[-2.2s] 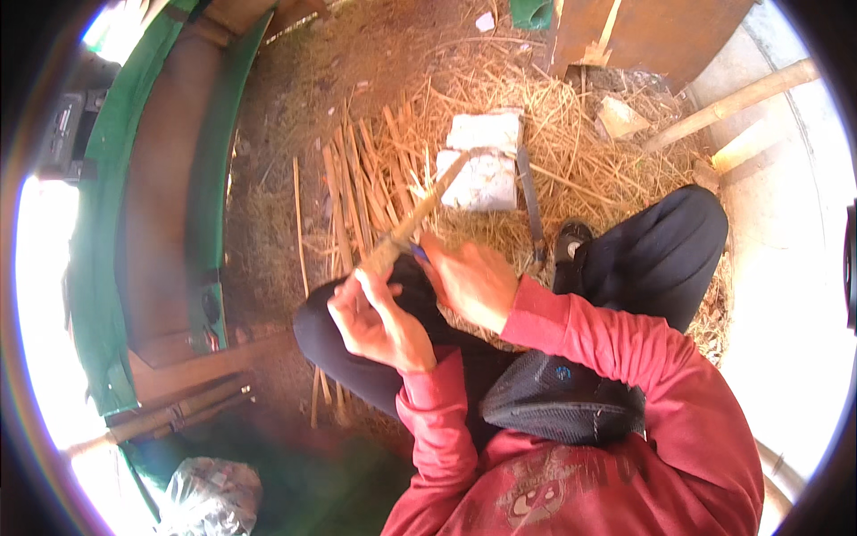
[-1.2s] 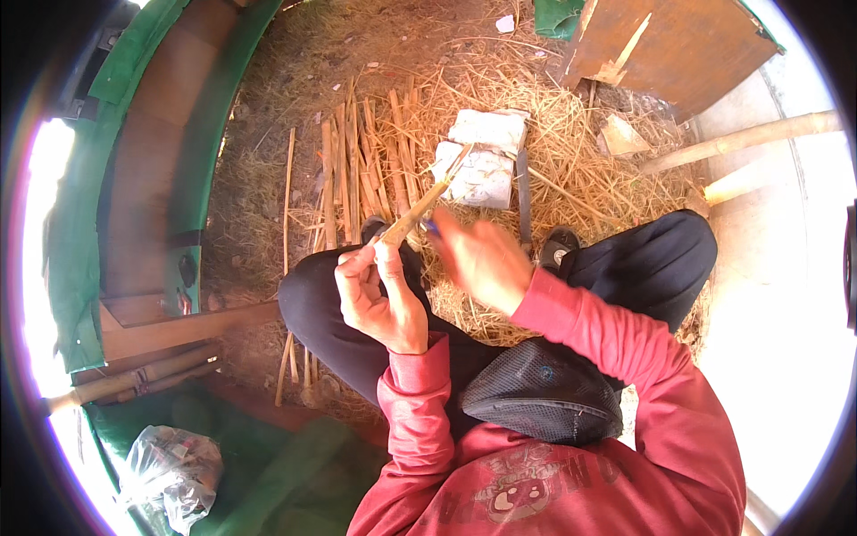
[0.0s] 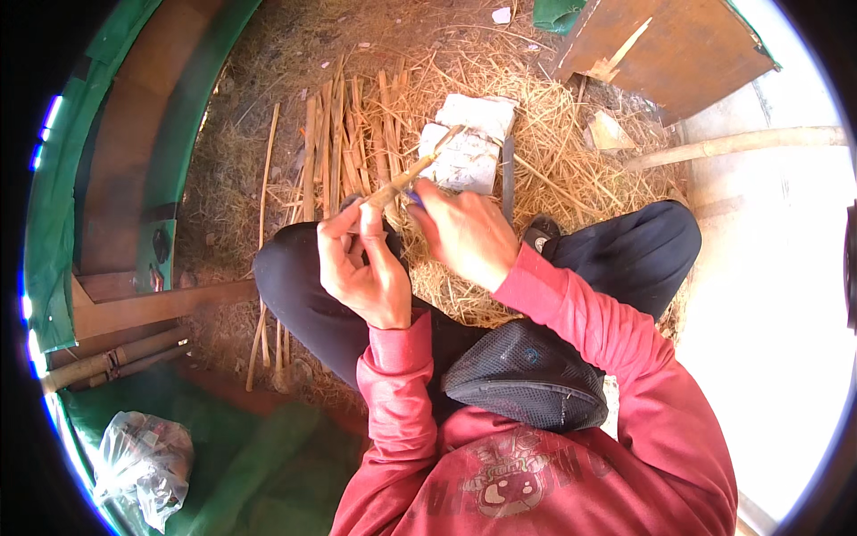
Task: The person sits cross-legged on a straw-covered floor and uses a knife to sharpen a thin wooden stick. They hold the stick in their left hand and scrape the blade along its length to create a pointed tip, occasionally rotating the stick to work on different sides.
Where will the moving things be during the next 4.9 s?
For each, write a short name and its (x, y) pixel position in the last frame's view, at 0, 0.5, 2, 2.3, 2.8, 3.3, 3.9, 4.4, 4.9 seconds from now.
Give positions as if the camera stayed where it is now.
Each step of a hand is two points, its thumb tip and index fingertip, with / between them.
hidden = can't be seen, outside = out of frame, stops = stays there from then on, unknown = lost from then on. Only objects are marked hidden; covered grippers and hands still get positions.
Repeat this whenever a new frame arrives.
thin bamboo stick: (406, 177) (418, 189) (406, 181) (414, 191) (421, 193) (446, 191) (448, 191) (436, 189) (442, 202)
blue-handled knife: (411, 196) (441, 200) (459, 176) (462, 184) (438, 194) (442, 224) (443, 204) (435, 201) (442, 216)
left hand: (362, 211)/(358, 206) (374, 222)/(359, 217) (379, 209)/(374, 212) (375, 213)/(370, 217) (372, 215)/(372, 204) (391, 220)/(387, 207) (391, 222)/(388, 213) (381, 220)/(373, 210) (400, 234)/(392, 229)
right hand: (420, 215)/(428, 200) (439, 211)/(450, 203) (453, 204)/(463, 192) (447, 193)/(458, 184) (442, 213)/(439, 184) (440, 245)/(446, 222) (443, 225)/(455, 215) (444, 215)/(454, 207) (441, 230)/(450, 220)

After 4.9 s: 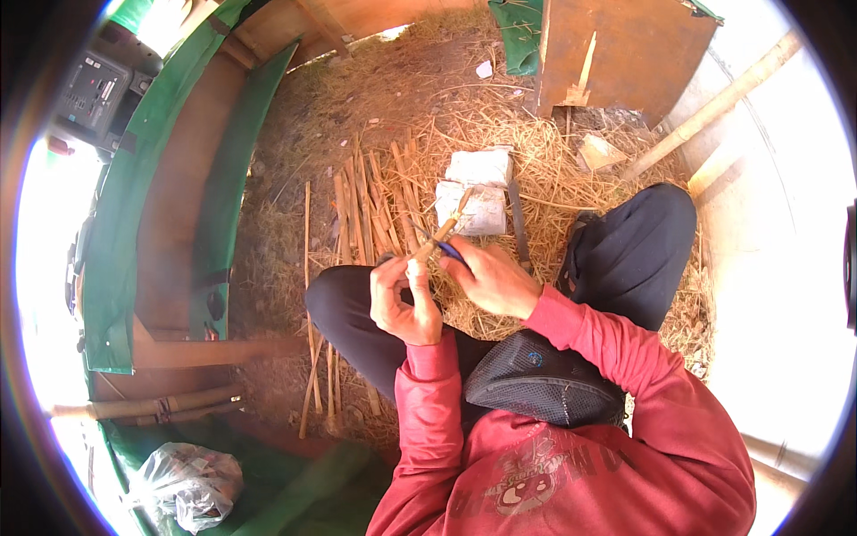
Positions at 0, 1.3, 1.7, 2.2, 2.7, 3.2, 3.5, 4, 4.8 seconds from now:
thin bamboo stick: (441, 234) (444, 231) (447, 238) (442, 243) (452, 239) (445, 245) (444, 253) (451, 243) (437, 241)
left hand: (414, 263)/(407, 260) (408, 272)/(412, 258) (413, 277)/(412, 265) (392, 290)/(399, 271) (405, 280)/(410, 264) (402, 284)/(409, 266) (396, 280)/(405, 264) (390, 272)/(397, 258) (400, 274)/(398, 285)
right hand: (447, 259)/(455, 252) (449, 273)/(445, 261) (451, 269)/(456, 265) (444, 275)/(458, 278) (456, 256)/(468, 267) (452, 262)/(465, 273) (449, 258)/(467, 272) (455, 256)/(472, 275) (445, 258)/(450, 270)

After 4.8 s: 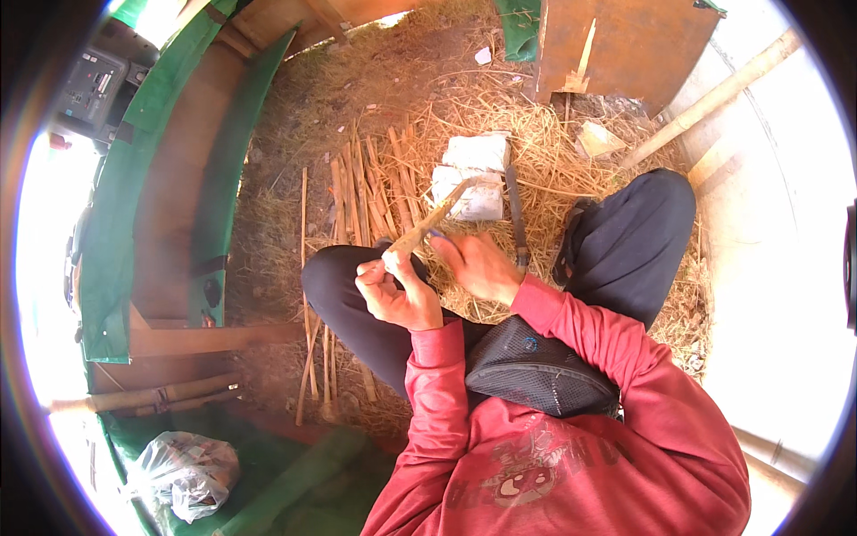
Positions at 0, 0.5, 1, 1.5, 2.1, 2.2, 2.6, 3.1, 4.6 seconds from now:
blue-handled knife: (434, 233) (465, 233) (467, 228) (433, 237) (427, 239) (465, 224) (434, 238) (436, 231) (437, 238)
right hand: (440, 239)/(445, 251) (449, 243)/(463, 248) (456, 229)/(467, 243) (440, 238)/(448, 248) (441, 236)/(454, 253) (452, 226)/(463, 241) (429, 243)/(447, 252) (428, 241)/(449, 244) (441, 243)/(446, 244)

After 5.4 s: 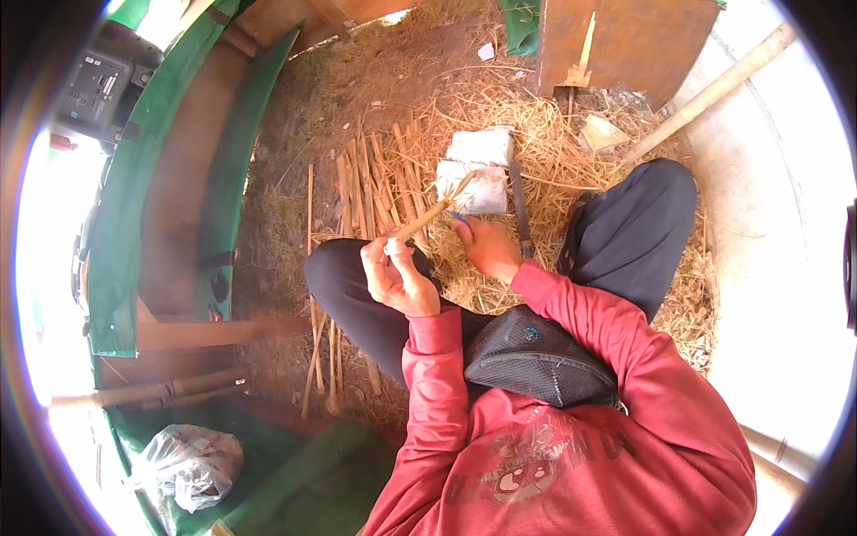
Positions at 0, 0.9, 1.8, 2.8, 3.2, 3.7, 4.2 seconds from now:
thin bamboo stick: (428, 214) (435, 218) (424, 217) (424, 211) (425, 215) (433, 205) (436, 193)
blue-handled knife: (458, 217) (453, 222) (440, 224) (462, 217) (446, 236) (454, 228) (465, 211)
left hand: (392, 242)/(391, 237) (399, 243)/(403, 229) (381, 250)/(375, 238) (385, 238)/(382, 246) (393, 250)/(386, 258) (409, 239)/(400, 243) (427, 218)/(412, 220)
right hand: (454, 226)/(464, 231) (446, 227)/(458, 234) (437, 232)/(451, 236) (462, 232)/(469, 223) (447, 246)/(461, 239) (458, 242)/(472, 237) (464, 230)/(471, 224)

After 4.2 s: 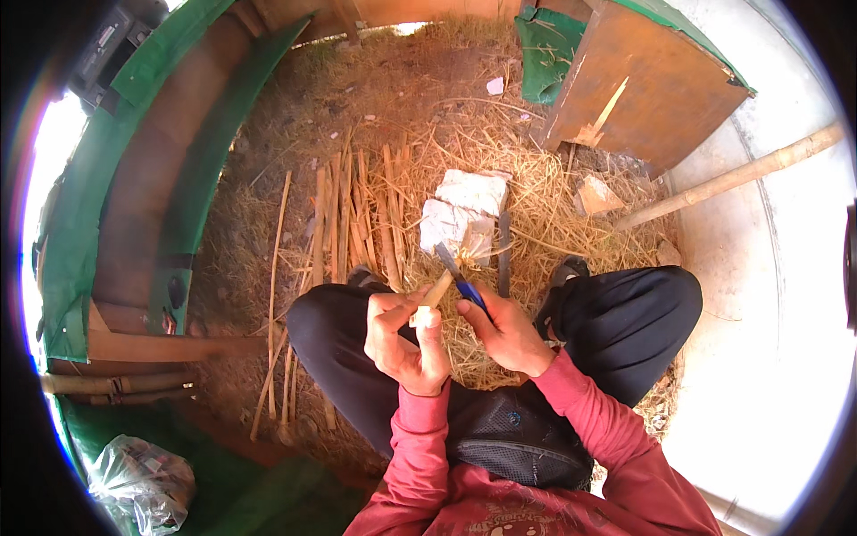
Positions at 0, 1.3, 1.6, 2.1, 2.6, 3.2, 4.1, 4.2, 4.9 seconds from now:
thin bamboo stick: (447, 277) (406, 271) (404, 280) (403, 277) (413, 277) (416, 287) (412, 280) stops
blue-handled knife: (465, 287) (449, 292) (418, 301) (418, 297) (462, 279) (429, 310) (439, 312) (439, 310) (459, 277)
left hand: (433, 307)/(413, 303) (358, 308)/(357, 305) (359, 302)/(359, 317) (352, 298)/(356, 315) (356, 298)/(365, 311) (384, 330)/(378, 301) (387, 330)/(367, 337) (384, 327)/(366, 335) (370, 303)/(373, 322)
right hand: (461, 308)/(468, 300) (446, 315)/(455, 301) (418, 320)/(432, 310) (420, 309)/(435, 300) (461, 294)/(472, 284) (429, 331)/(441, 313) (438, 324)/(444, 310) (449, 312)/(455, 301) (453, 283)/(463, 277)

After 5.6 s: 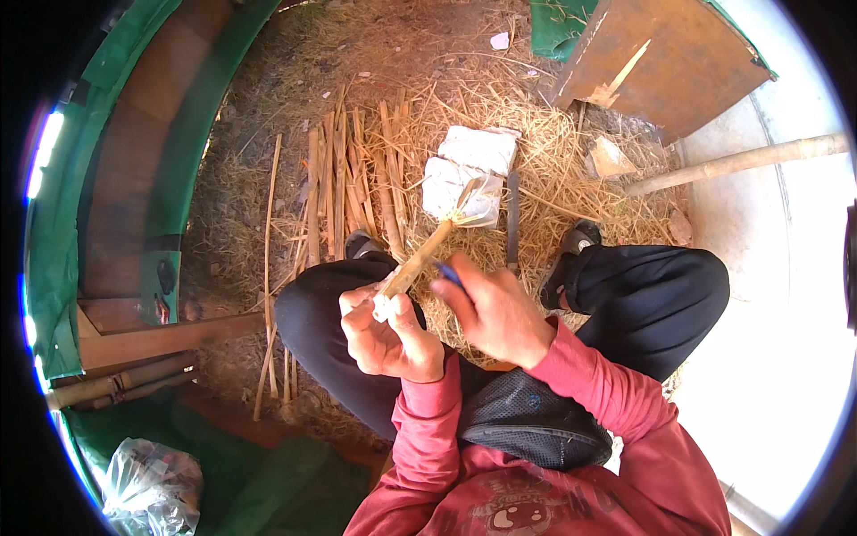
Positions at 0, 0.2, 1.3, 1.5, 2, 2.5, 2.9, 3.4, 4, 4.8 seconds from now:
thin bamboo stick: (426, 251) (425, 259) (419, 256) (427, 259) (425, 250) (422, 262) (446, 254) (430, 260) (442, 256) (455, 251)
blue-handled knife: (446, 272) (434, 276) (452, 247) (426, 254) (452, 256) (463, 231) (469, 234) (443, 245) (449, 255) (467, 242)
left hand: (389, 294)/(384, 301) (387, 299)/(385, 304) (375, 261)/(367, 263) (378, 270)/(369, 272) (390, 267)/(377, 277) (402, 260)/(383, 278) (409, 268)/(390, 286) (393, 282)/(379, 295) (390, 282)/(379, 288) (401, 275)/(390, 282)
right hand: (440, 287)/(452, 274) (430, 291)/(446, 280) (456, 265)/(461, 253) (429, 269)/(440, 260) (456, 271)/(459, 256) (458, 245)/(465, 231) (454, 244)/(460, 230) (439, 261)/(445, 246) (446, 264)/(460, 255) (461, 255)/(474, 251)

